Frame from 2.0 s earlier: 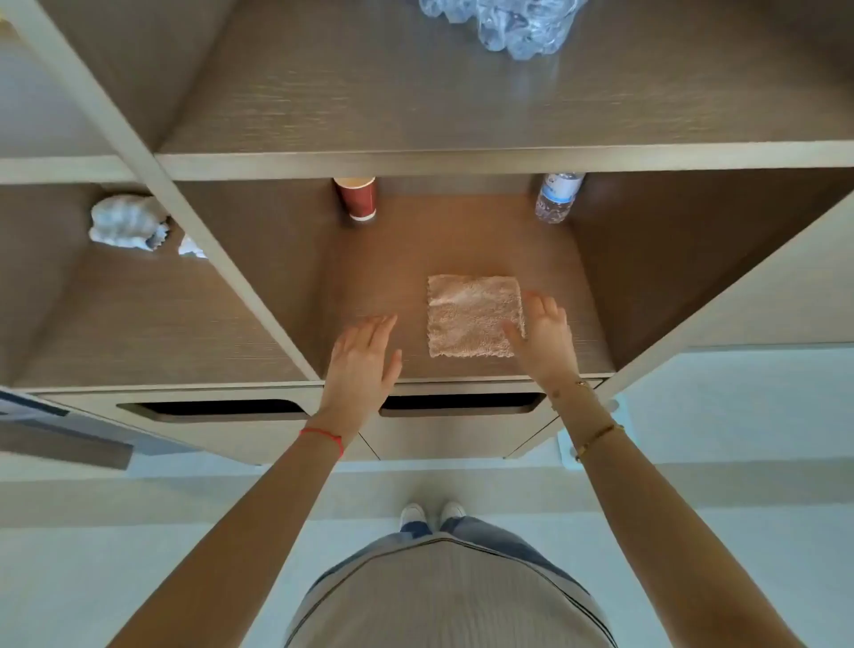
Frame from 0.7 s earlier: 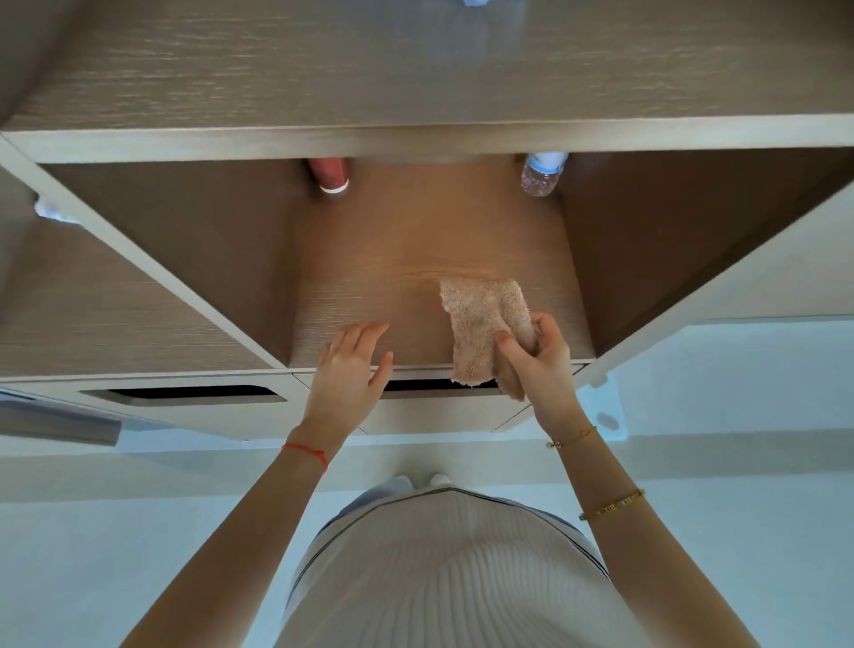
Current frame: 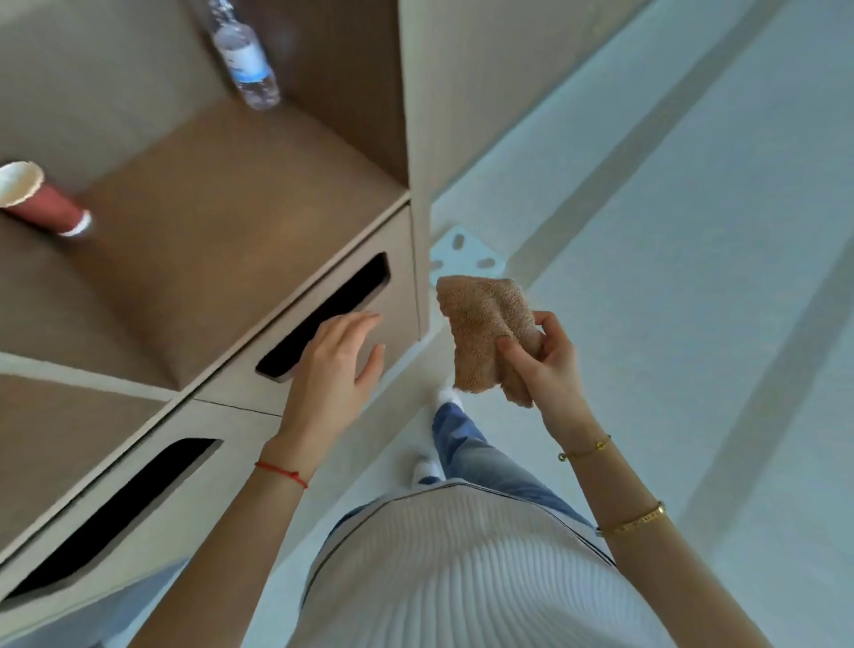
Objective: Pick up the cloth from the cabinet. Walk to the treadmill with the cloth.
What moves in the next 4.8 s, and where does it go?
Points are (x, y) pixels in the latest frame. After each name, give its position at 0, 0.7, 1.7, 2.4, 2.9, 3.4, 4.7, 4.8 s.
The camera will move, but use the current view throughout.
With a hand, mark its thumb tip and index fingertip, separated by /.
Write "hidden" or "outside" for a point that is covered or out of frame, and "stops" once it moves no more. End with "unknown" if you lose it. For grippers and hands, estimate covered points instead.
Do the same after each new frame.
beige cleaning cloth: (488, 334) outside outside outside outside outside outside outside
left hand: (376, 346)/(373, 318) (734, 414)/(753, 394) outside outside outside outside outside outside
right hand: (501, 339)/(515, 331) outside outside outside outside outside outside outside

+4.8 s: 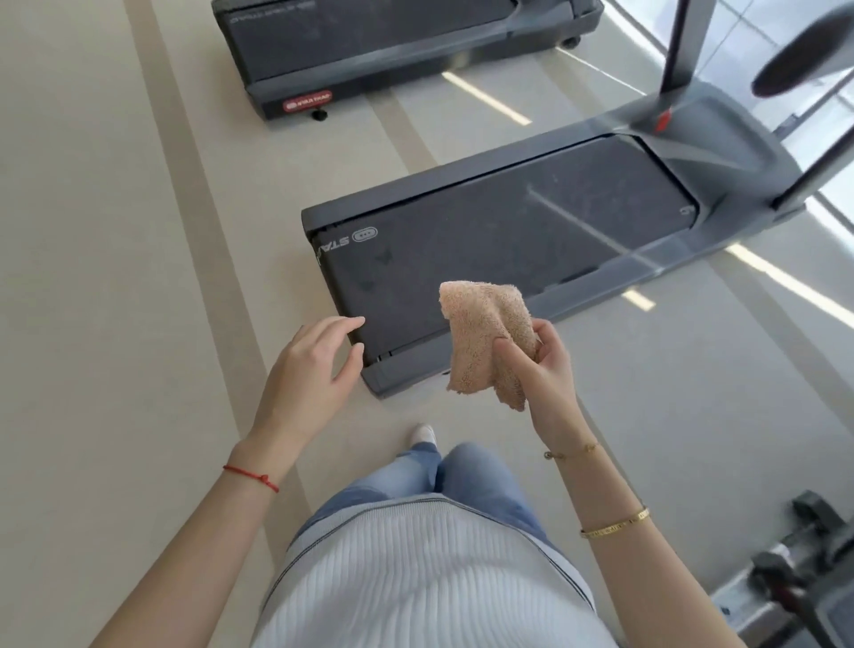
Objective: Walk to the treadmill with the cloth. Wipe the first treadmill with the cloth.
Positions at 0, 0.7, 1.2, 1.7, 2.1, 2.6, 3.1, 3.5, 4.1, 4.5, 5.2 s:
beige cleaning cloth: (486, 339) (475, 181) (417, 233) (399, 281) (405, 277) (386, 266) (383, 264) (378, 258) (343, 262) (337, 246) (376, 260)
left hand: (352, 348)/(357, 324) (377, 194)/(374, 180) (361, 260)/(357, 253) (369, 307)/(365, 299) (366, 302)/(359, 293) stops
right hand: (498, 342)/(508, 337) (482, 179)/(486, 175) (418, 227)/(422, 224) (402, 280)/(406, 270) (401, 287)/(392, 274) (376, 275)/(368, 263) (375, 274)/(367, 261) (367, 265)/(359, 254) (334, 272)/(323, 262) (327, 255)/(317, 245) (368, 269)/(359, 256)

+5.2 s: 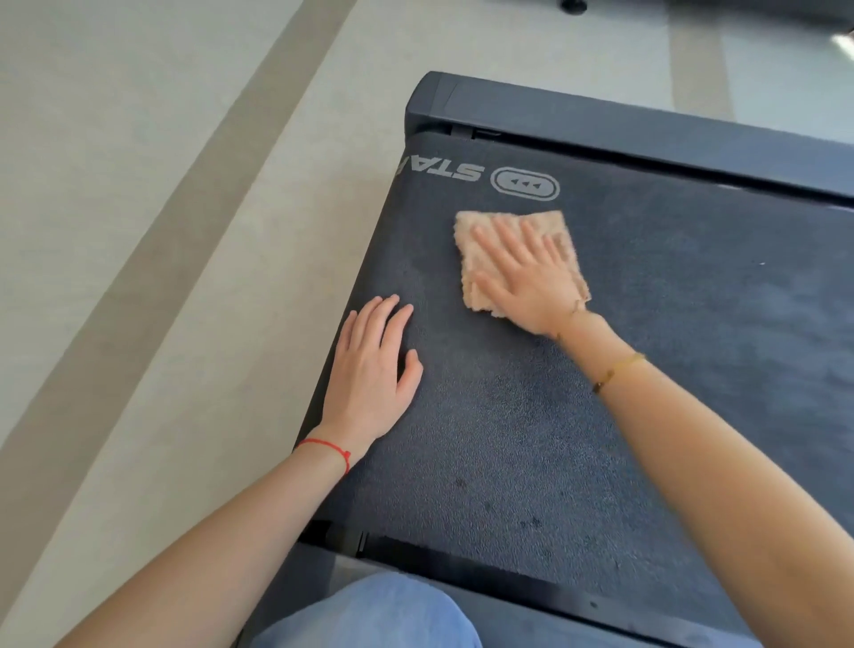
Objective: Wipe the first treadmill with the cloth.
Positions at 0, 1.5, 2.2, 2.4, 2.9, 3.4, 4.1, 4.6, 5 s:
beige cleaning cloth: (518, 262) (528, 524) (626, 420) (553, 372) (549, 233) (497, 177) (542, 243) (576, 221) (638, 281)
left hand: (406, 352)/(401, 311) (418, 386)/(422, 341) (426, 383)/(427, 340) (436, 363)/(436, 319) (446, 332)/(440, 287) stops
right hand: (481, 271)/(482, 226) (486, 554)/(478, 487) (579, 422)/(594, 366) (509, 377)/(514, 326) (514, 227)/(523, 192) (462, 173)/(469, 141) (501, 247)/(505, 207) (539, 216)/(547, 181) (593, 279)/(609, 239)

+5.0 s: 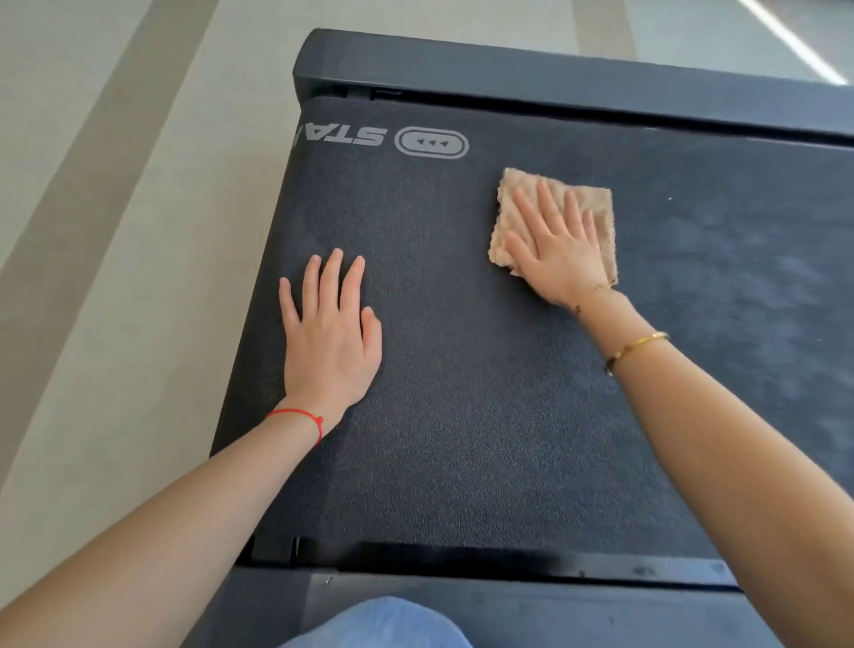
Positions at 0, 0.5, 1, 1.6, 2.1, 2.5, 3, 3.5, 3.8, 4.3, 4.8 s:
beige cleaning cloth: (555, 228) (577, 339) (572, 448) (622, 373) (577, 253) (571, 159) (621, 161) (645, 209) (632, 305) (617, 356) (634, 333)
left hand: (364, 309)/(354, 261) (364, 310)/(354, 263) (375, 329)/(371, 285) (461, 314)/(456, 270) (475, 287)/(465, 242) stops
right hand: (512, 232)/(522, 189) (529, 348)/(538, 295) (530, 467)/(530, 403) (581, 381)/(577, 326) (547, 265)/(538, 220) (539, 159)/(539, 126) (578, 162)/(585, 127) (609, 208)/(607, 173) (601, 323)/(580, 279) (583, 380)/(564, 330) (599, 349)/(584, 301)

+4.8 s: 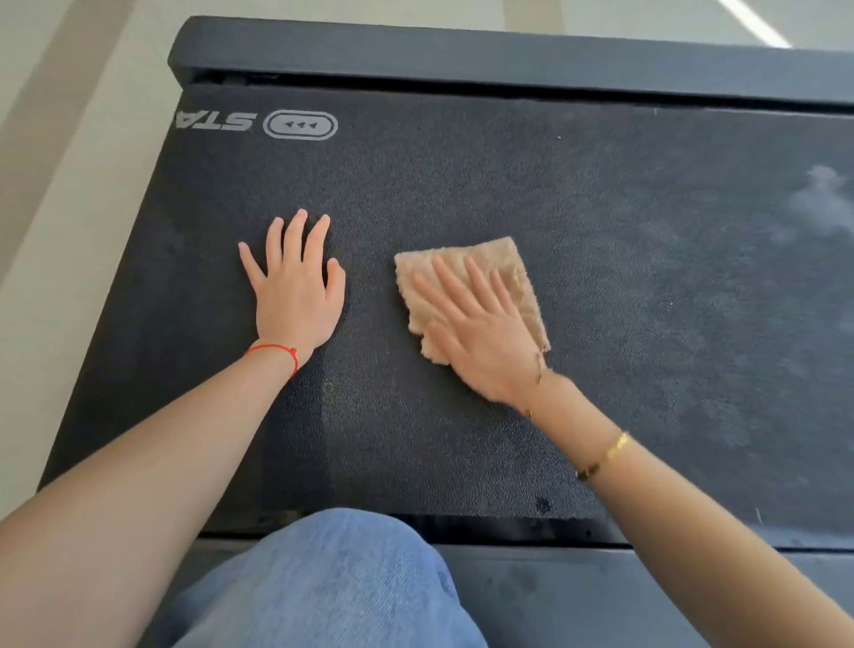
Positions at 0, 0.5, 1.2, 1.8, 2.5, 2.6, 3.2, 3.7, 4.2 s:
beige cleaning cloth: (471, 301) (500, 287) (527, 294) (537, 142) (521, 172) (540, 155) (595, 145) (604, 152) (576, 263)
left hand: (327, 261)/(319, 220) (328, 262)/(319, 220) (403, 250)/(399, 210) (434, 235)/(427, 194) stops
right hand: (435, 318)/(425, 271) (462, 296)/(457, 250) (485, 305)/(481, 262) (505, 137)/(506, 109) (493, 179)/(484, 143) (520, 161)/(514, 122) (572, 148)/(572, 116) (571, 158)/(578, 123) (558, 283)/(549, 235)

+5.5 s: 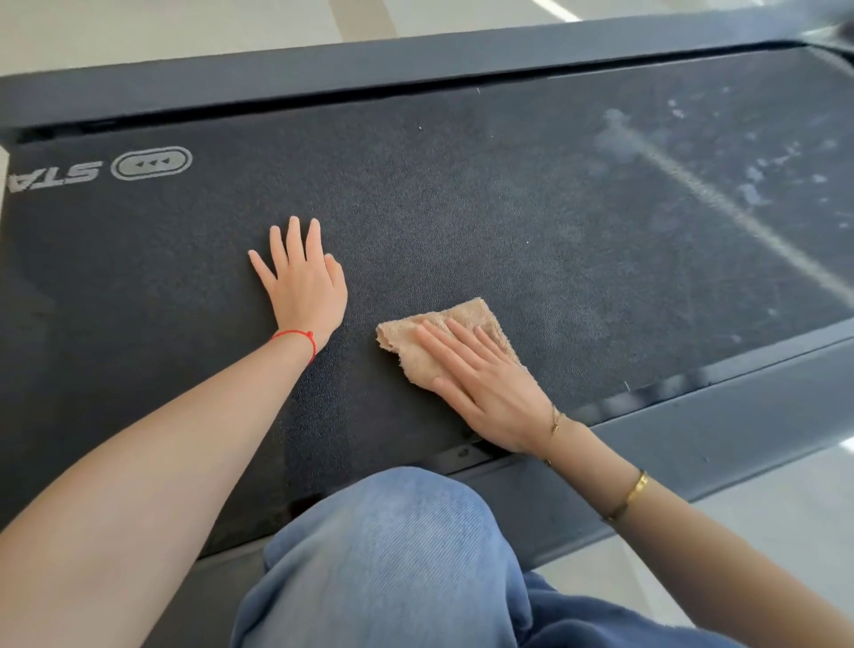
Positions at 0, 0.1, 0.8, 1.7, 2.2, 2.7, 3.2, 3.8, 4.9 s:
beige cleaning cloth: (450, 347) (465, 330) (496, 293) (447, 378) (520, 312) (538, 189) (500, 142) (470, 105) (518, 175)
left hand: (324, 257)/(309, 221) (324, 257)/(309, 222) (325, 260)/(310, 223) (325, 261)/(311, 225) (356, 257)/(338, 222) (417, 210)/(401, 177) stops
right hand: (437, 379)/(421, 331) (452, 350)/(441, 303) (468, 315)/(463, 269) (426, 406)/(402, 365) (492, 327)/(476, 290) (516, 194)/(501, 166) (479, 152)/(465, 123) (447, 111)/(430, 92) (503, 192)/(480, 166)

